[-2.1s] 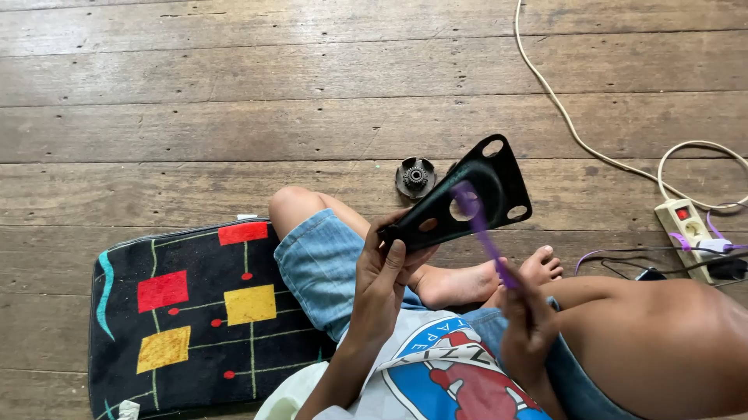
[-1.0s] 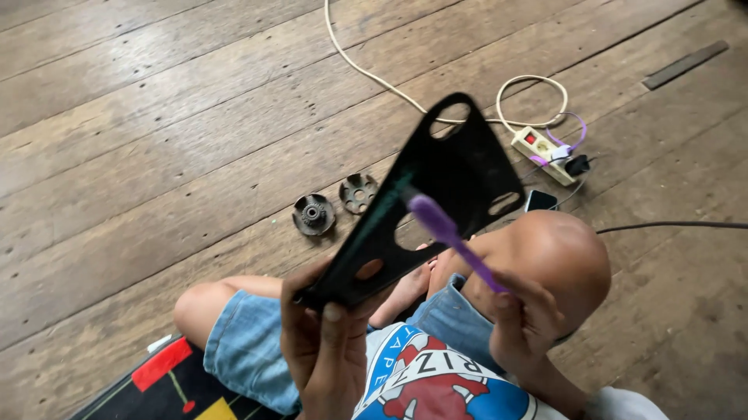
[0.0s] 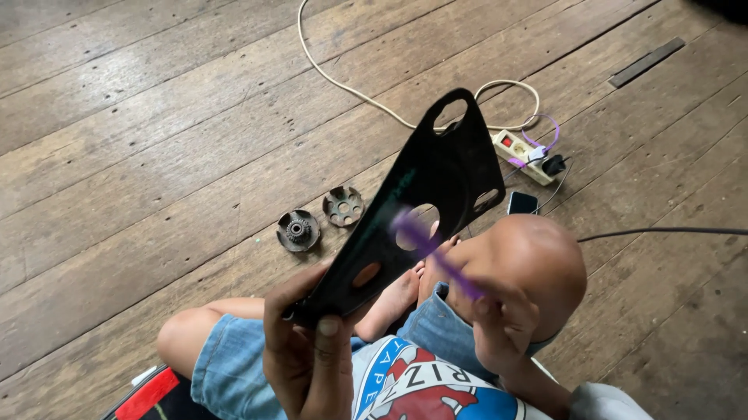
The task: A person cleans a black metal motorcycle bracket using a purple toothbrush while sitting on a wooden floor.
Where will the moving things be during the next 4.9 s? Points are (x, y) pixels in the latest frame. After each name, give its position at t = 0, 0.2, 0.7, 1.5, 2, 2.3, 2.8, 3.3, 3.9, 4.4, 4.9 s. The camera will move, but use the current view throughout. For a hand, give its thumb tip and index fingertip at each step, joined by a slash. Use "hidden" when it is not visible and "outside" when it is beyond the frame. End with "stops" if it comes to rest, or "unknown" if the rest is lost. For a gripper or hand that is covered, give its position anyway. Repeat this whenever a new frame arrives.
black triangular metal bracket: (411, 210) (432, 212) (448, 225) (402, 182) (398, 182) (406, 182) (407, 180) (412, 179) (386, 189) (386, 187) (438, 174)
purple toothbrush: (439, 260) (446, 275) (469, 283) (546, 213) (554, 189) (554, 190) (644, 183) (655, 200) (470, 322) (397, 297) (582, 194)
left hand: (329, 316)/(323, 270) (344, 326)/(338, 281) (352, 334)/(352, 287) (335, 284)/(325, 238) (330, 289)/(321, 239) (335, 287)/(326, 239) (336, 288)/(325, 242) (338, 283)/(327, 238) (315, 297)/(303, 250) (319, 302)/(303, 255) (358, 256)/(355, 214)
right hand: (482, 302)/(473, 284) (477, 310)/(466, 293) (495, 311)/(489, 291) (544, 289)/(508, 250) (545, 288)/(527, 238) (545, 288)/(530, 236) (579, 295)/(605, 239) (581, 300)/(606, 245) (491, 332)/(498, 330) (465, 322)/(468, 316) (587, 275)/(595, 246)

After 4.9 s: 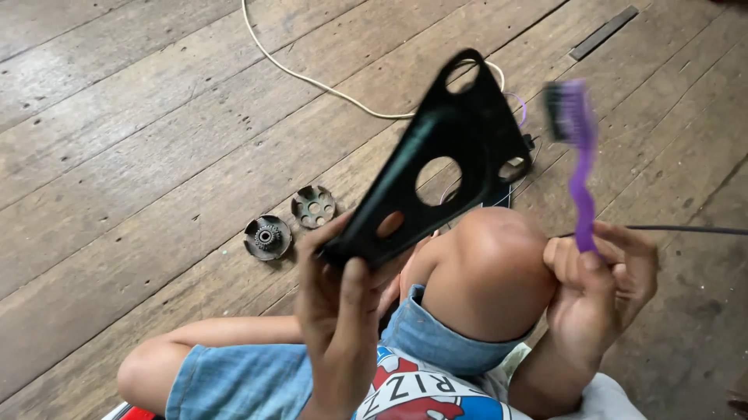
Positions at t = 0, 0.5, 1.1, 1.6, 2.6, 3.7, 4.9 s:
black triangular metal bracket: (435, 166) (396, 118) (322, 95) (341, 98) (307, 167) (309, 190) (335, 172)
purple toothbrush: (581, 175) (473, 95) (364, 197) (381, 192) (324, 212) (329, 200) (504, 48)
left hand: (356, 263)/(346, 215) (335, 196)/(333, 158) (296, 174)/(278, 147) (313, 159)/(299, 132) (264, 217)/(263, 194) (272, 259)/(268, 228) (288, 227)/(288, 202)
right hand: (589, 257)/(596, 228) (509, 159)/(495, 128) (410, 203)/(394, 192) (423, 193)/(407, 178) (364, 198)/(363, 199) (357, 163)/(362, 133) (505, 70)/(475, 89)

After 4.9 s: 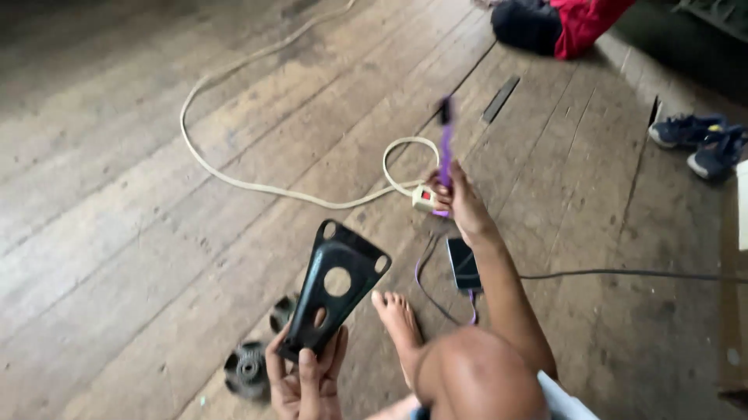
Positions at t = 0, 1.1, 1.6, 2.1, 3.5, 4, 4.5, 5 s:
black triangular metal bracket: (332, 285) (359, 256) (349, 257) (342, 260) (334, 273) (323, 268) (329, 260) (322, 258)
purple toothbrush: (445, 149) (385, 275) (378, 285) (386, 246) (385, 257) (371, 279) (377, 285) (388, 249)
left hand: (303, 353)/(293, 324) (342, 323)/(324, 294) (333, 327)/(316, 299) (330, 317)/(314, 293) (328, 324)/(312, 305) (328, 319)/(307, 301) (326, 319)/(302, 300) (327, 318)/(301, 298)
right hand: (451, 167)/(430, 182) (407, 263)/(418, 258) (403, 262)/(413, 254) (401, 247)/(411, 242) (402, 270)/(412, 262) (394, 283)/(403, 272) (400, 278)/(409, 272) (400, 258)/(411, 256)

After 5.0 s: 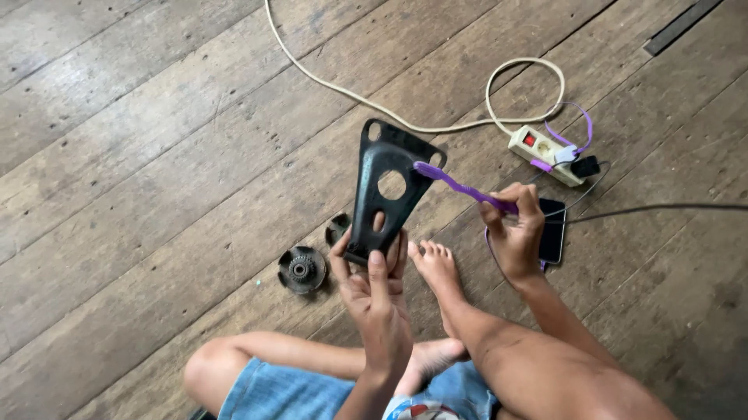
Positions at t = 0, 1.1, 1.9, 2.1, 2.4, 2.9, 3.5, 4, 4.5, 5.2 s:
black triangular metal bracket: (389, 187) (366, 199) (364, 226) (358, 223) (347, 219) (376, 249) (377, 252) (373, 230) (360, 232) (339, 216)
purple toothbrush: (465, 189) (444, 205) (405, 178) (409, 180) (415, 183) (437, 140) (388, 205) (406, 158) (407, 147) (401, 175)
left hand: (379, 255)/(356, 224) (362, 272)/(339, 244) (357, 290)/(338, 269) (345, 285)/(325, 262) (345, 280)/(329, 260) (352, 288)/(367, 269) (360, 297)/(375, 284) (352, 286)/(338, 245) (339, 280)/(339, 255) (334, 275)/(328, 246)
right hand: (476, 205)/(490, 204) (469, 212)/(482, 209) (424, 191)/(439, 190) (429, 194)/(442, 195) (436, 197)/(450, 195) (443, 180)/(434, 197) (386, 234)/(397, 235) (399, 212)/(414, 200) (405, 202)/(413, 207) (432, 192)/(419, 171)

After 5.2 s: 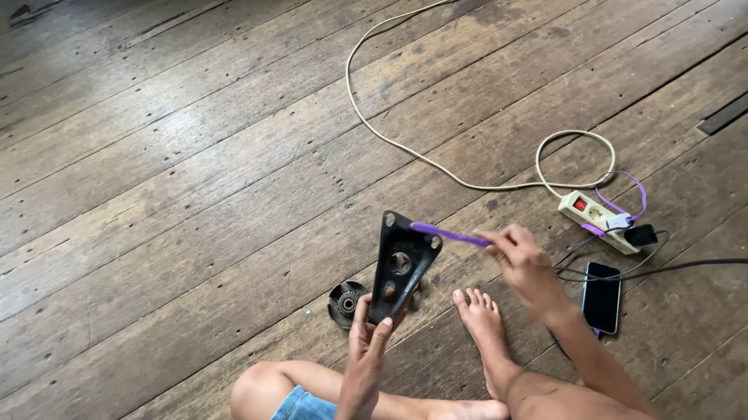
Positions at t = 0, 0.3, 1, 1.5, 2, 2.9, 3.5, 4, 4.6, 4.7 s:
black triangular metal bracket: (400, 266) (399, 262) (405, 267) (403, 267) (406, 268) (434, 273) (437, 272) (428, 278) (416, 279) (418, 281)
purple toothbrush: (456, 237) (437, 272) (450, 258) (442, 266) (435, 277) (470, 263) (479, 266) (467, 284) (508, 225) (470, 262)
left hand: (390, 320)/(386, 293) (392, 321)/(384, 292) (396, 321)/(386, 293) (396, 319)/(387, 291) (396, 322)/(390, 293) (419, 327)/(409, 298) (423, 327)/(413, 296) (415, 336)/(408, 306) (405, 332)/(399, 303) (406, 331)/(400, 304)
right hand: (485, 255)/(473, 234) (473, 267)/(459, 254) (474, 265)/(483, 261) (469, 267)/(478, 264) (461, 275)/(470, 272) (493, 267)/(499, 270) (491, 274)/(505, 271) (495, 289)/(487, 263) (526, 259)/(518, 249) (488, 280)/(482, 273)

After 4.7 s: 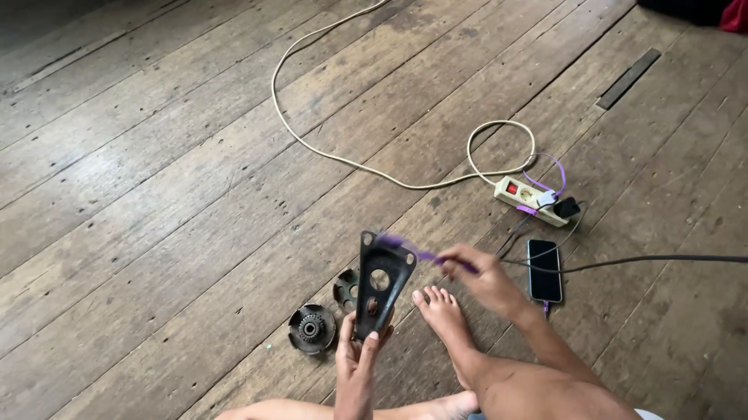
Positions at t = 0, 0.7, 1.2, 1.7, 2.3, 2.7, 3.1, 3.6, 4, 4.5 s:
black triangular metal bracket: (380, 282) (375, 285) (377, 295) (394, 296) (388, 290) (387, 291) (393, 293) (377, 295) (371, 296) (342, 296)
purple toothbrush: (427, 255) (405, 290) (416, 285) (444, 269) (423, 305) (421, 300) (418, 310) (457, 246) (434, 252) (410, 255)
left hand: (375, 334)/(366, 308) (374, 336)/(364, 311) (377, 349)/(366, 321) (391, 354)/(381, 327) (385, 343)/(379, 317) (380, 346)/(374, 321) (383, 346)/(376, 318) (366, 349)/(359, 322) (359, 353)/(353, 326) (343, 358)/(331, 330)
right hand: (445, 270)/(439, 263) (430, 291)/(430, 254) (437, 288)/(441, 253) (459, 282)/(471, 253) (446, 307)/(445, 271) (440, 302)/(441, 266) (431, 311)/(427, 275) (464, 260)/(469, 257) (454, 259)/(461, 252) (430, 259)/(438, 251)

